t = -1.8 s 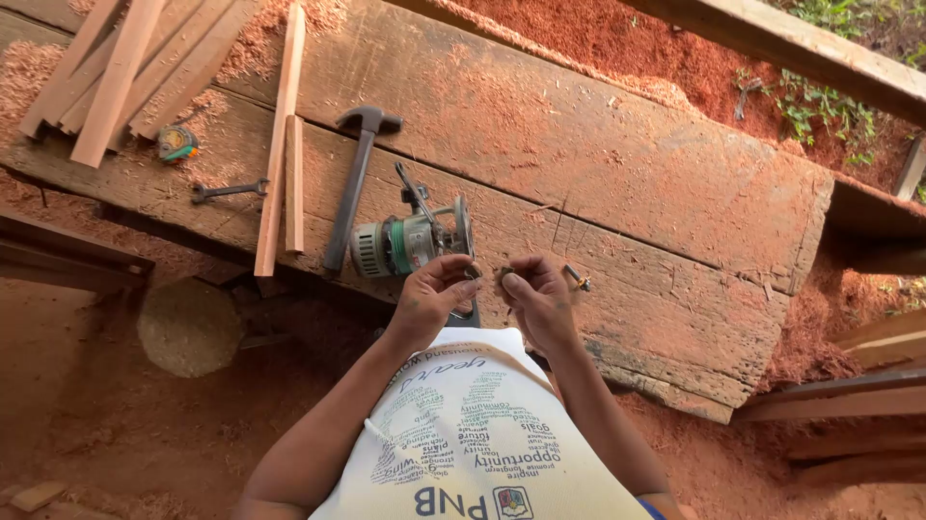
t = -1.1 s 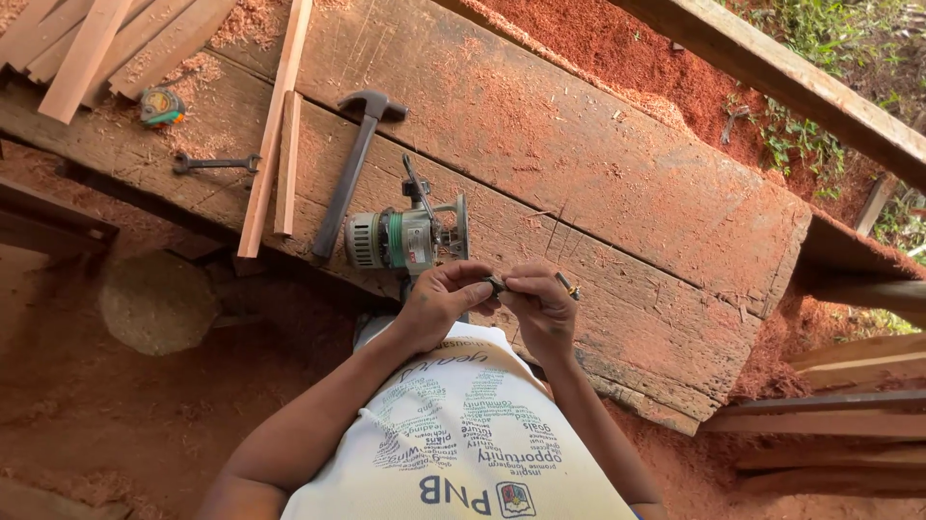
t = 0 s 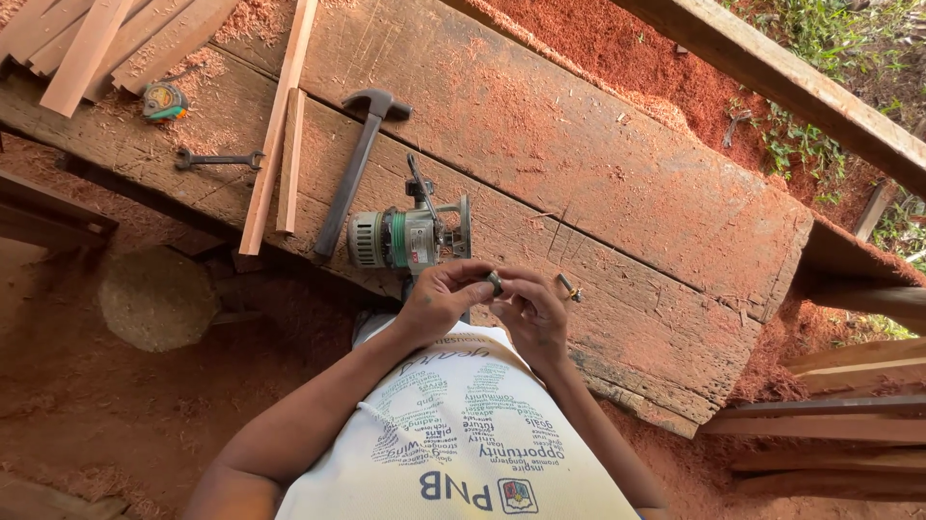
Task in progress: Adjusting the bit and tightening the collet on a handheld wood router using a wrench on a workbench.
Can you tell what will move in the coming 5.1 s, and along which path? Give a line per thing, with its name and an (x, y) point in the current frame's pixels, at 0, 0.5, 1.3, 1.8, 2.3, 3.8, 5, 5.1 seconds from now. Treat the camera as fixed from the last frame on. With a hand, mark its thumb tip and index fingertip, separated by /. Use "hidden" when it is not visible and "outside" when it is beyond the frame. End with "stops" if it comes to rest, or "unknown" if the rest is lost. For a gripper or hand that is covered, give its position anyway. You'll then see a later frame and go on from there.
silver adjustable wrench: (421, 185) (421, 185) (421, 185) (421, 185) (421, 185) (421, 185) (435, 279) (438, 285)
left hand: (487, 288)/(498, 271) (488, 293)/(497, 273) (494, 298)/(500, 278) (494, 300)/(501, 280) (492, 296)/(497, 274) (457, 254)/(456, 233) (434, 325)/(433, 310) (437, 337)/(433, 322)
right hand: (493, 310)/(500, 288) (500, 298)/(504, 282) (502, 301)/(510, 280) (504, 303)/(509, 282) (499, 298)/(506, 279) (476, 246)/(472, 242) (465, 238)/(478, 247) (465, 238)/(480, 246)

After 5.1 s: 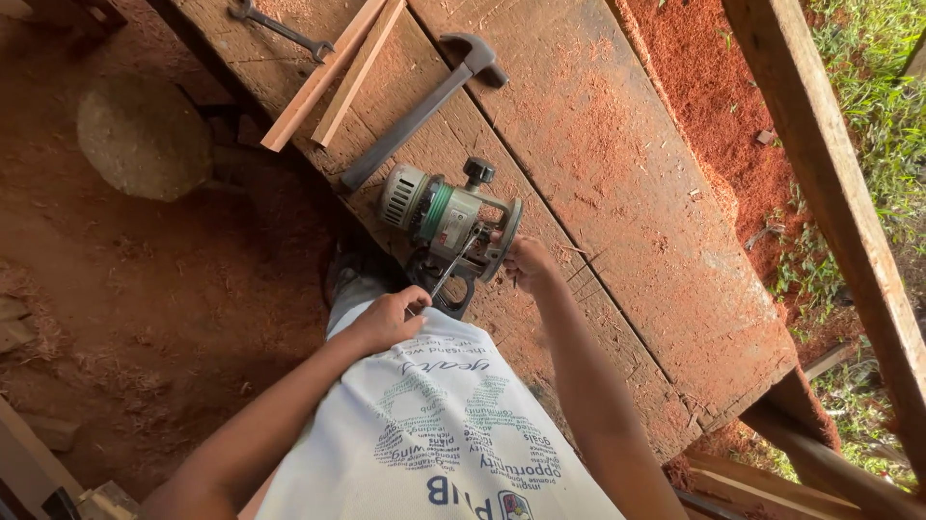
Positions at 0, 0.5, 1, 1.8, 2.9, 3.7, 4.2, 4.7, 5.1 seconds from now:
silver adjustable wrench: (449, 272) (455, 268) (451, 316) (490, 312) stops
left hand: (427, 323)/(428, 305) (439, 299)/(437, 286) (419, 317)/(419, 314) (480, 228)/(484, 208) (476, 229)/(469, 226) (477, 224)/(474, 222) (467, 239)/(471, 227) (461, 235)/(467, 229) (466, 240)/(463, 232)
right hand: (494, 234)/(505, 250) (494, 235)/(502, 249) (495, 229)/(504, 243) (492, 233)/(495, 244) (494, 235)/(493, 244) (491, 238)/(493, 246) (491, 237)/(490, 242) stops

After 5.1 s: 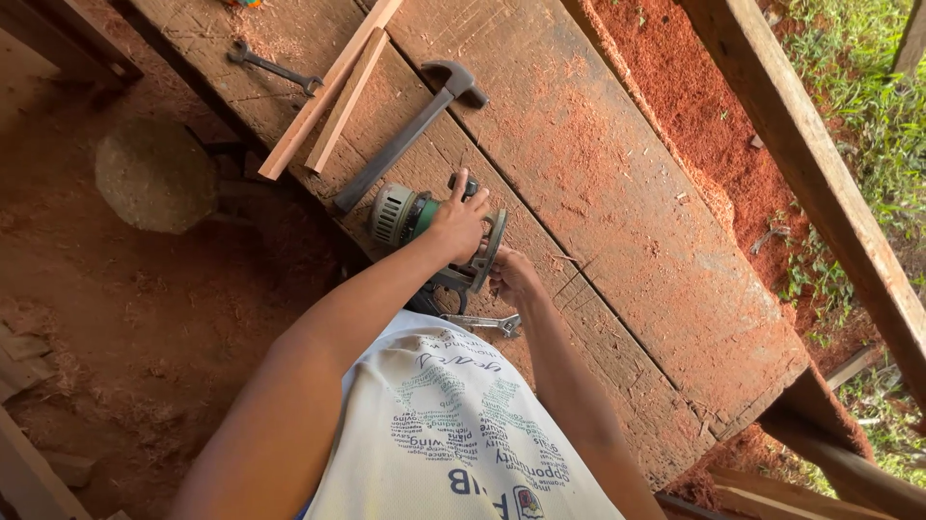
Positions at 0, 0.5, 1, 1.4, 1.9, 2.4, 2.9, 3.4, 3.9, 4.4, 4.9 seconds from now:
left hand: (454, 249)/(452, 241) (471, 234)/(469, 224) (475, 235)/(471, 227) (463, 238)/(463, 231) (465, 244)/(470, 224) (460, 247)/(464, 228) (469, 231)/(470, 222) (467, 244)/(465, 236) (464, 237)/(465, 235) (459, 229)/(461, 230) (461, 248)/(465, 237)
right hand: (482, 246)/(478, 244) (480, 246)/(480, 253) (483, 245)/(480, 251) (482, 248)/(477, 249) (484, 246)/(478, 248) (486, 244)/(476, 240) (494, 255)/(484, 254) (484, 253)/(483, 265) (488, 252)/(489, 245) (514, 275)/(514, 260) (492, 247)/(483, 266)

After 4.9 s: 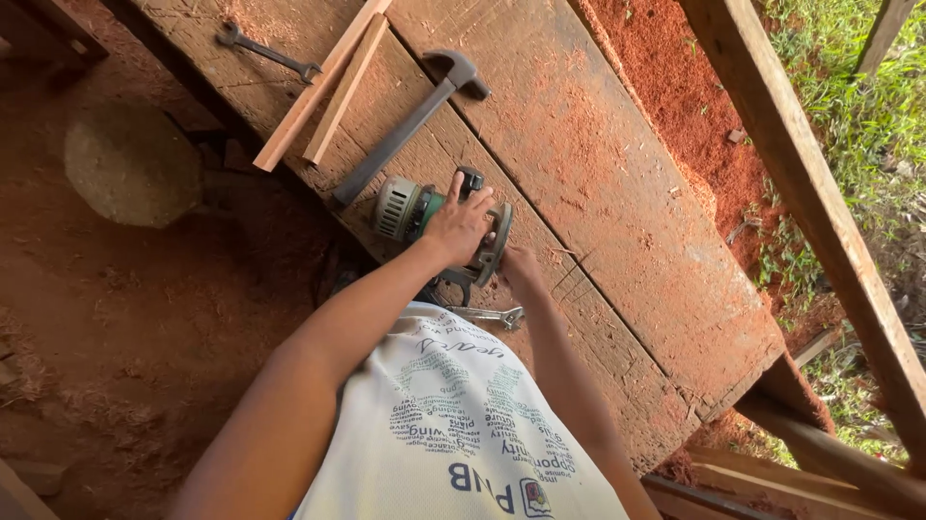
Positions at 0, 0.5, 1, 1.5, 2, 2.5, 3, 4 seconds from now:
dark metal collet nut: hidden hidden hidden hidden hidden hidden (495, 253) (542, 278)
left hand: (468, 240)/(472, 229) (477, 232)/(474, 226) (473, 240)/(472, 219) (454, 254)/(461, 225) (467, 234)/(465, 226) (463, 234)/(466, 229) (462, 236)/(462, 231) (535, 292)/(545, 276)
right hand: (497, 239)/(489, 258) (491, 239)/(487, 252) (483, 239)/(481, 245) (480, 240)/(484, 253) (486, 238)/(482, 247) (487, 241)/(478, 247) (501, 253)/(499, 259) (551, 301)/(577, 274)

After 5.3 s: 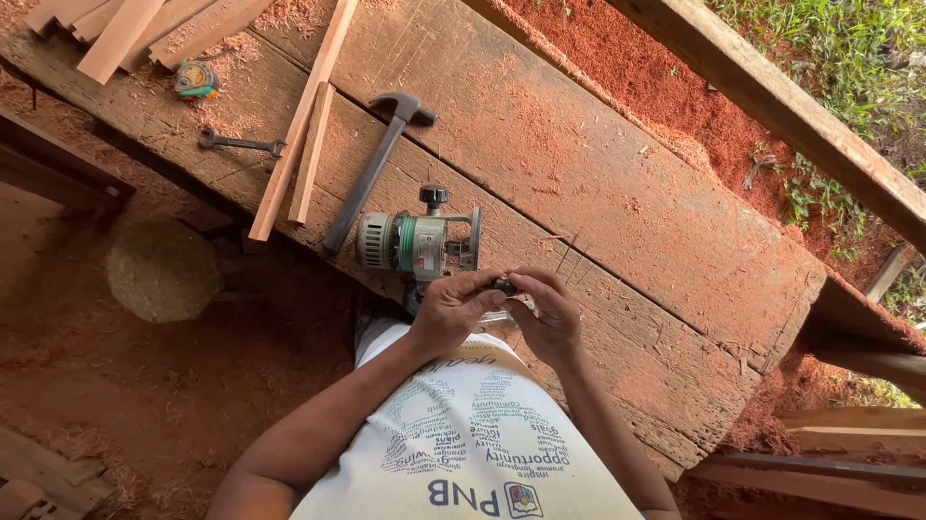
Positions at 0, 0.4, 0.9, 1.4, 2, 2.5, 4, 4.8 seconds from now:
dark metal collet nut: (503, 285) (506, 289) (505, 288) (516, 281) (497, 257) (516, 264) (516, 298) (516, 296)
left hand: (496, 298)/(505, 276) (498, 300)/(508, 282) (498, 297)/(505, 283) (496, 301)/(494, 268) (436, 284)/(424, 258) (446, 282)/(436, 252) (503, 310)/(511, 289) (504, 311)/(512, 285)
right hand: (506, 304)/(510, 280) (511, 304)/(515, 281) (515, 302)/(516, 283) (524, 286)/(530, 253) (495, 256)/(506, 238) (523, 265)/(516, 245) (524, 311)/(532, 295) (525, 309)/(530, 291)

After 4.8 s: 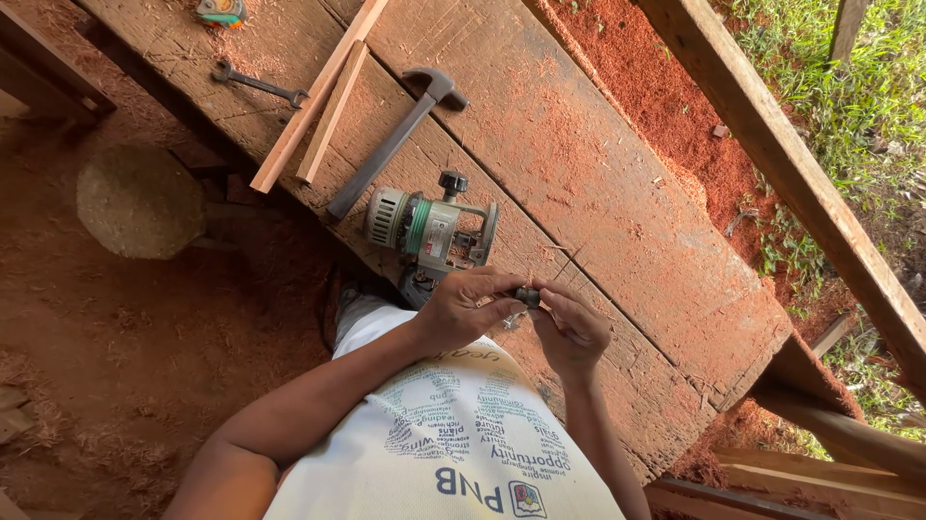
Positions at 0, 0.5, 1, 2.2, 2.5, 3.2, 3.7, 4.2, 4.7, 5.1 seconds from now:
dark metal collet nut: (528, 296) (522, 297) (523, 293) (525, 303) (526, 304) (526, 308) (522, 302) (514, 278) (474, 249) (471, 251)
left hand: (515, 309)/(528, 284) (514, 307)/(520, 288) (513, 302)/(521, 292) (515, 313)/(523, 292) (514, 314)/(522, 292) (513, 315)/(524, 294) (515, 310)/(519, 293) (497, 286)/(499, 262) (422, 262)/(418, 239) (431, 262)/(430, 237)
right hand: (532, 310)/(543, 293) (522, 316)/(534, 284) (516, 313)/(532, 284) (529, 321)/(532, 298) (528, 321)/(533, 296) (526, 324)/(531, 299) (526, 318)/(528, 296) (517, 288)/(515, 279) (489, 249)/(484, 248) (485, 250)/(494, 262)

